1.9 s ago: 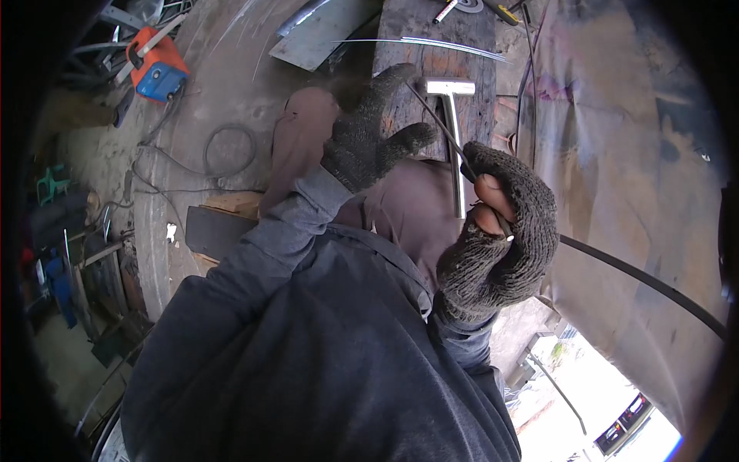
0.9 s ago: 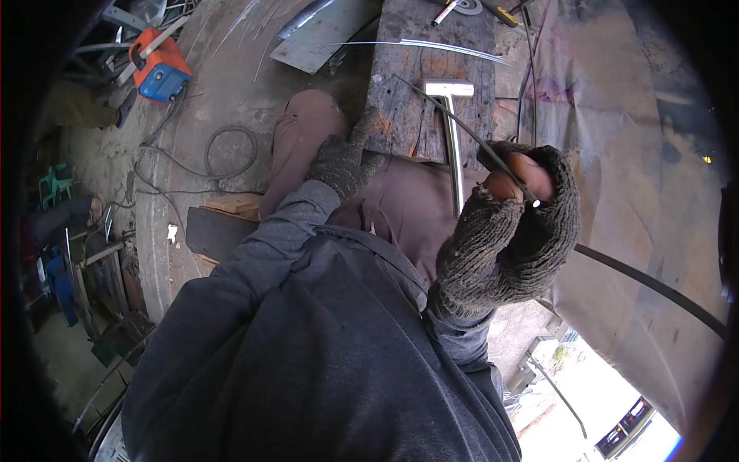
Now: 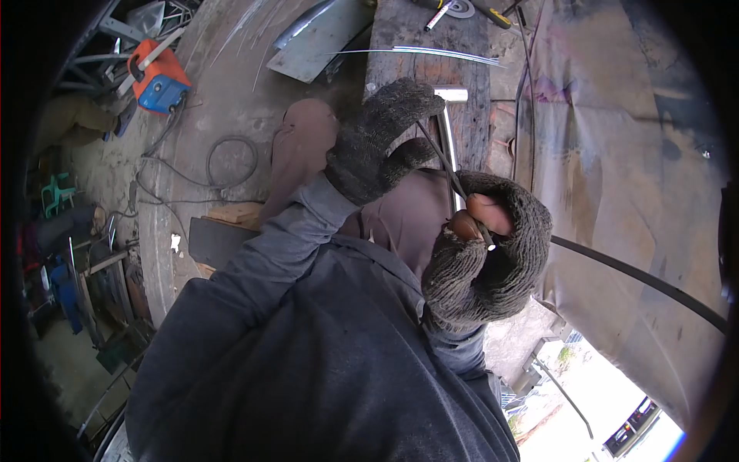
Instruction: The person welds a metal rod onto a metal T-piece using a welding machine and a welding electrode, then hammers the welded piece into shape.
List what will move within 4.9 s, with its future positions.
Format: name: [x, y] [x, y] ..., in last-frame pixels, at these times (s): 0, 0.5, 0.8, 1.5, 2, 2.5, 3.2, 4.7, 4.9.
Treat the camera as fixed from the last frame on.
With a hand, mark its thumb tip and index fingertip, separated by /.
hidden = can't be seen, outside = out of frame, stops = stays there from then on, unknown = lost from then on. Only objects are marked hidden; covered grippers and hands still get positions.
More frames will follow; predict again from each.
thin metal rod: [447, 167] [445, 163] [442, 165] [447, 161] [443, 154] [433, 148] [445, 144] [441, 137] [446, 131]
left hand: [430, 145]/[433, 109] [422, 140]/[431, 124] [420, 141]/[429, 121] [422, 141]/[429, 123] [421, 139]/[429, 123] [381, 156]/[370, 118] [395, 132]/[379, 92] [385, 157]/[357, 115] [386, 159]/[358, 114]
right hand: [436, 227]/[470, 183] [493, 231]/[503, 196] [489, 242]/[501, 221] [509, 232]/[516, 204] [480, 211]/[492, 174] [443, 206]/[465, 179] [461, 191]/[486, 169] [443, 199]/[485, 163] [442, 191]/[509, 151]

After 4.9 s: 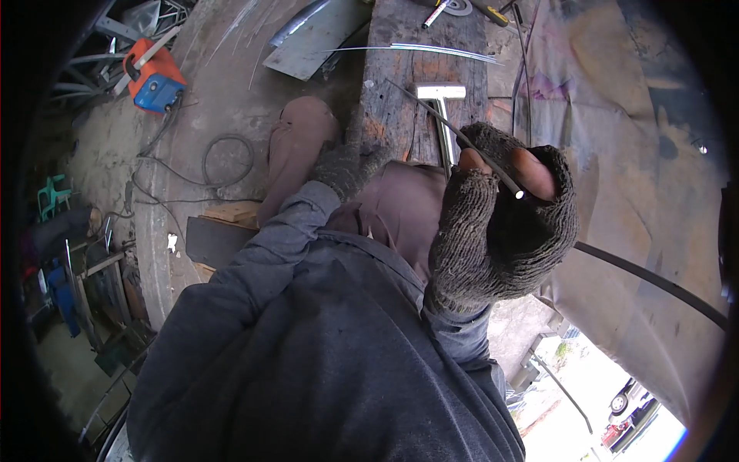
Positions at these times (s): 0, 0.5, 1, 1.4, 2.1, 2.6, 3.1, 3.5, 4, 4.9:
thin metal rod: [448, 127] [448, 128] [454, 142] [450, 149] [461, 142] [439, 139] [447, 137] [441, 134] [436, 137] [443, 135]
left hand: [384, 156]/[356, 111] [380, 140]/[358, 100] [395, 100]/[399, 86] [398, 96]/[400, 84] [403, 99]/[404, 90] [382, 129]/[355, 114] [385, 126]/[361, 114] [386, 126]/[363, 111] [383, 127]/[354, 110] [393, 108]/[391, 91]
right hand: [444, 187]/[510, 147] [445, 188]/[505, 149] [460, 179]/[502, 165] [452, 197]/[470, 157] [530, 175]/[507, 142] [445, 193]/[461, 158] [467, 179]/[494, 149] [447, 186]/[492, 147] [442, 210]/[473, 164] [451, 191]/[471, 160]

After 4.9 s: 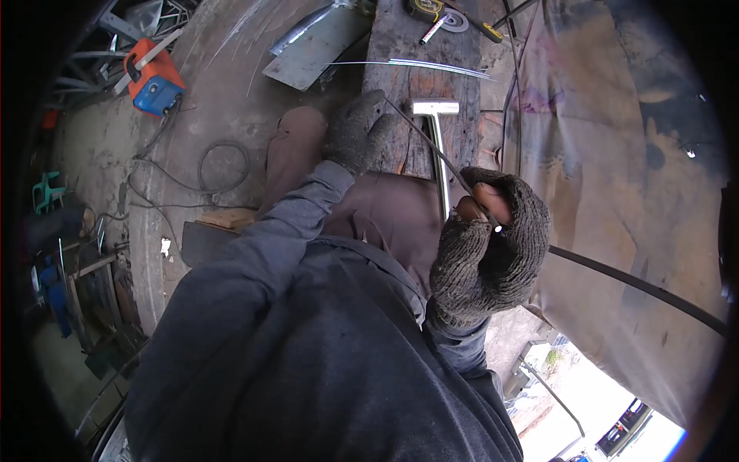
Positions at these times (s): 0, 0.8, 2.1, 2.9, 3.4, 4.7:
thin metal rod: [438, 152] [433, 161] [437, 164] [428, 46] [425, 59] [425, 59]
left hand: [390, 123]/[388, 106] [378, 138]/[373, 120] [400, 117]/[393, 102] [396, 126]/[387, 114] stops
right hand: [446, 208]/[465, 181] [445, 197]/[480, 185] [445, 214]/[489, 185] [515, 64]/[511, 63] [514, 63]/[509, 77] [475, 79]/[479, 69]

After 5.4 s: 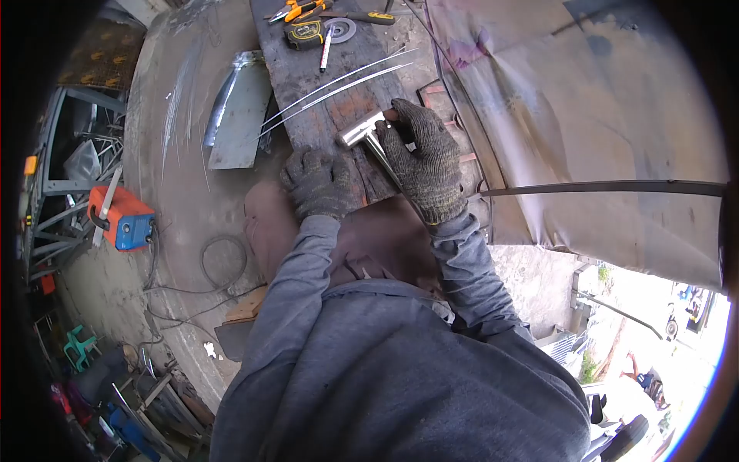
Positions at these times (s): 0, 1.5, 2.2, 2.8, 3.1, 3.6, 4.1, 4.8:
short thin metal rod: [372, 113] [383, 106] [379, 97] [387, 99] [357, 115] [356, 116] [357, 114] [356, 110]
right hand: [385, 132]/[397, 106] [396, 130]/[410, 106] [392, 119]/[404, 97] [405, 118]/[417, 96] [374, 143]/[379, 119] [374, 143]/[379, 118] [378, 132]/[383, 108] [372, 126]/[377, 102]

